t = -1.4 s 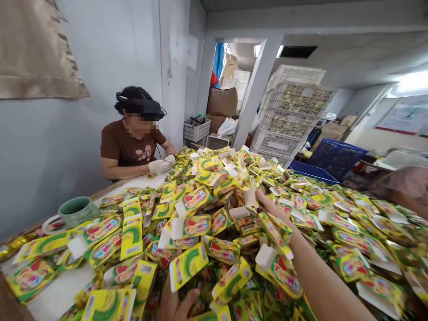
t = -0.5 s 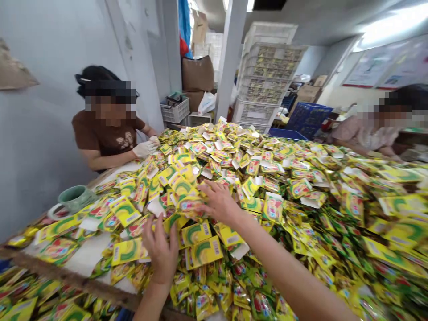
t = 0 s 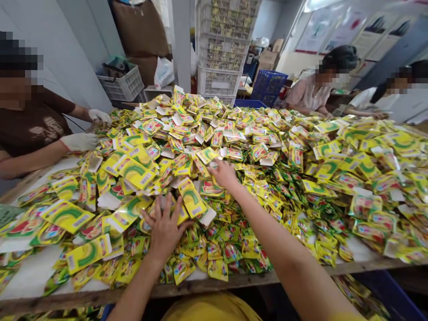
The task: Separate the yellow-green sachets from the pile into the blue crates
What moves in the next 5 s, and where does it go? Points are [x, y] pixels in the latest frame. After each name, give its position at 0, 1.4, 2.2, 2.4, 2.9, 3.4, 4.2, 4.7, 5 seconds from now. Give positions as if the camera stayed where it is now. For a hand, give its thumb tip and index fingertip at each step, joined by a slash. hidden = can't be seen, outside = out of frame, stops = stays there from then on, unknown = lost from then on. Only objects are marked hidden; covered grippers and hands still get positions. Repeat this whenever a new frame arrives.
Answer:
yellow carton with white flap: [193, 200] [193, 200] [193, 200] [193, 200] [193, 200] [197, 193] [215, 234] [216, 237] [218, 238]
yellow-green sachet: hidden [260, 250] [243, 240] [241, 239] [235, 247] [252, 240] [248, 229] [224, 235] hidden
bunch of yellow cartons: [144, 183] [131, 204] stops
left hand: [190, 218]/[183, 199] [226, 244]/[221, 236] [225, 248]/[223, 236] [226, 249]/[223, 242] [229, 254]/[227, 240] [209, 214]/[210, 198] [241, 240]/[238, 231] [227, 246]/[227, 238] [225, 243]/[227, 237]
right hand: [213, 165]/[217, 158] [258, 257]/[259, 240] [244, 239]/[243, 232] [241, 236]/[239, 229] [234, 256]/[235, 246] [251, 242]/[251, 238] [247, 231]/[243, 225] [229, 236]/[223, 235] [226, 237]/[223, 240]

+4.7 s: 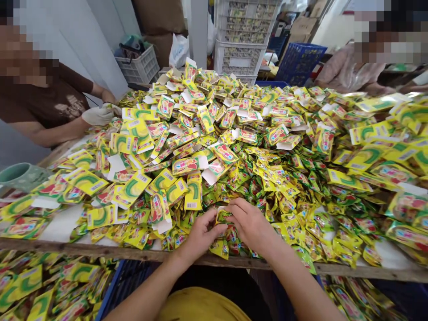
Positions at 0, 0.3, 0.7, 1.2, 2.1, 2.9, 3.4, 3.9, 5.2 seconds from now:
yellow carton with white flap: [220, 220] [219, 220] [221, 221] [222, 222] [221, 233] [223, 222] [98, 306] hidden hidden
yellow carton with white flap: [194, 192] [194, 192] [194, 192] [194, 192] [194, 192] [194, 192] [194, 192] [194, 192] [222, 222]
yellow-green sachet: hidden hidden hidden hidden hidden hidden [275, 246] [266, 246] [232, 212]
left hand: [227, 225]/[228, 218] [225, 222]/[228, 218] [221, 219]/[228, 213] [218, 216]/[220, 213] [220, 235]/[231, 230] [230, 226]/[240, 218] [124, 304]/[123, 306] unknown
right hand: [230, 216]/[224, 214] [227, 217]/[224, 220] [232, 222]/[226, 220] [232, 214]/[225, 213] [240, 242]/[231, 227] [290, 231]/[295, 235] [277, 245]/[272, 242] [267, 244]/[261, 235] [237, 214]/[231, 211]

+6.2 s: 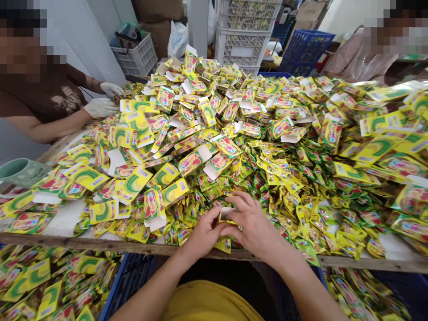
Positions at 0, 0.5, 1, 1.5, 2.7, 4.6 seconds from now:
left hand: [233, 222]/[234, 216] [230, 225]/[231, 215] [224, 218]/[230, 215] [222, 208]/[224, 202] [223, 218]/[226, 214] [149, 277]/[149, 280]
right hand: [223, 228]/[224, 218] [230, 219]/[226, 224] [237, 219]/[235, 218] [234, 207]/[228, 205] [229, 215]/[228, 215] [302, 247]/[310, 241]

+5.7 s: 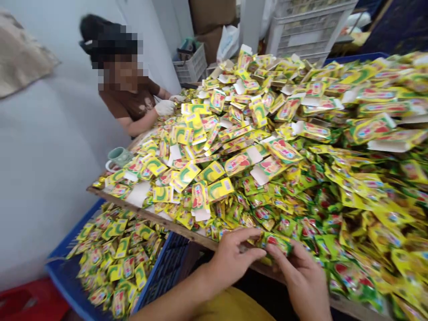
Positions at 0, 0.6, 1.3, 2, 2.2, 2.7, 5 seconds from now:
yellow carton with watermelon print: [200, 201] [221, 198] [273, 240] [270, 246] [271, 250] [257, 242] [203, 234]
green sachet: [276, 243] [313, 235] hidden hidden hidden hidden hidden
left hand: [258, 246]/[260, 233] [218, 210]/[221, 187] [281, 254]/[279, 239] [264, 243]/[270, 237] [266, 249]/[273, 243] [256, 233]/[256, 224] [213, 227]/[212, 219]
right hand: [270, 247]/[270, 246] [307, 240]/[306, 235] [293, 244]/[276, 235] [283, 242]/[280, 237] [268, 247]/[270, 244] [266, 235]/[265, 232] [392, 278]/[399, 283]

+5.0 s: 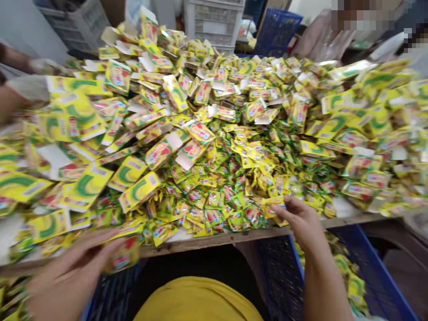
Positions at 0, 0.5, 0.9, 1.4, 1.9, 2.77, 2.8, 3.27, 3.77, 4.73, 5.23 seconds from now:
yellow carton with green arc: [140, 192] [140, 192] [139, 191] [198, 214] [206, 219] [206, 227] [206, 229] [206, 222] [209, 225] hidden hidden
yellow sachet: [273, 206] [259, 218] [242, 212] [212, 203] [212, 211] hidden hidden hidden hidden hidden hidden
left hand: [136, 235]/[134, 226] [124, 219]/[116, 205] [134, 201]/[137, 186] [204, 218]/[202, 200] [211, 222]/[208, 198] [205, 225]/[213, 217] [205, 226]/[212, 218] [202, 215]/[205, 209] [205, 233]/[213, 227] unknown
right hand: [272, 206]/[276, 207] [252, 216]/[262, 216] unknown

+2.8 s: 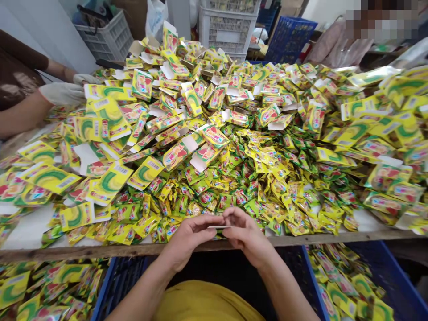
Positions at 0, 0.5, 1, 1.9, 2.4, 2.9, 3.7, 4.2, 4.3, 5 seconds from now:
yellow carton with watermelon print: [204, 157] [204, 157] [204, 157] [204, 157] [204, 157] [203, 154] [197, 207] [213, 219] [209, 221] [212, 221]
yellow sachet: hidden hidden hidden hidden [254, 204] [255, 205] [256, 211] [229, 213] [228, 212] [214, 216]
left hand: [217, 228]/[223, 220] [214, 217]/[216, 211] [216, 235]/[225, 229] unknown
right hand: [223, 227]/[225, 220] [220, 217]/[219, 214] [228, 230]/[222, 226] [299, 204]/[298, 204] [255, 204]/[251, 200] [253, 202]/[255, 196] [252, 212]/[261, 212] [223, 213]/[222, 206] [224, 212]/[223, 205] [222, 216]/[217, 220]

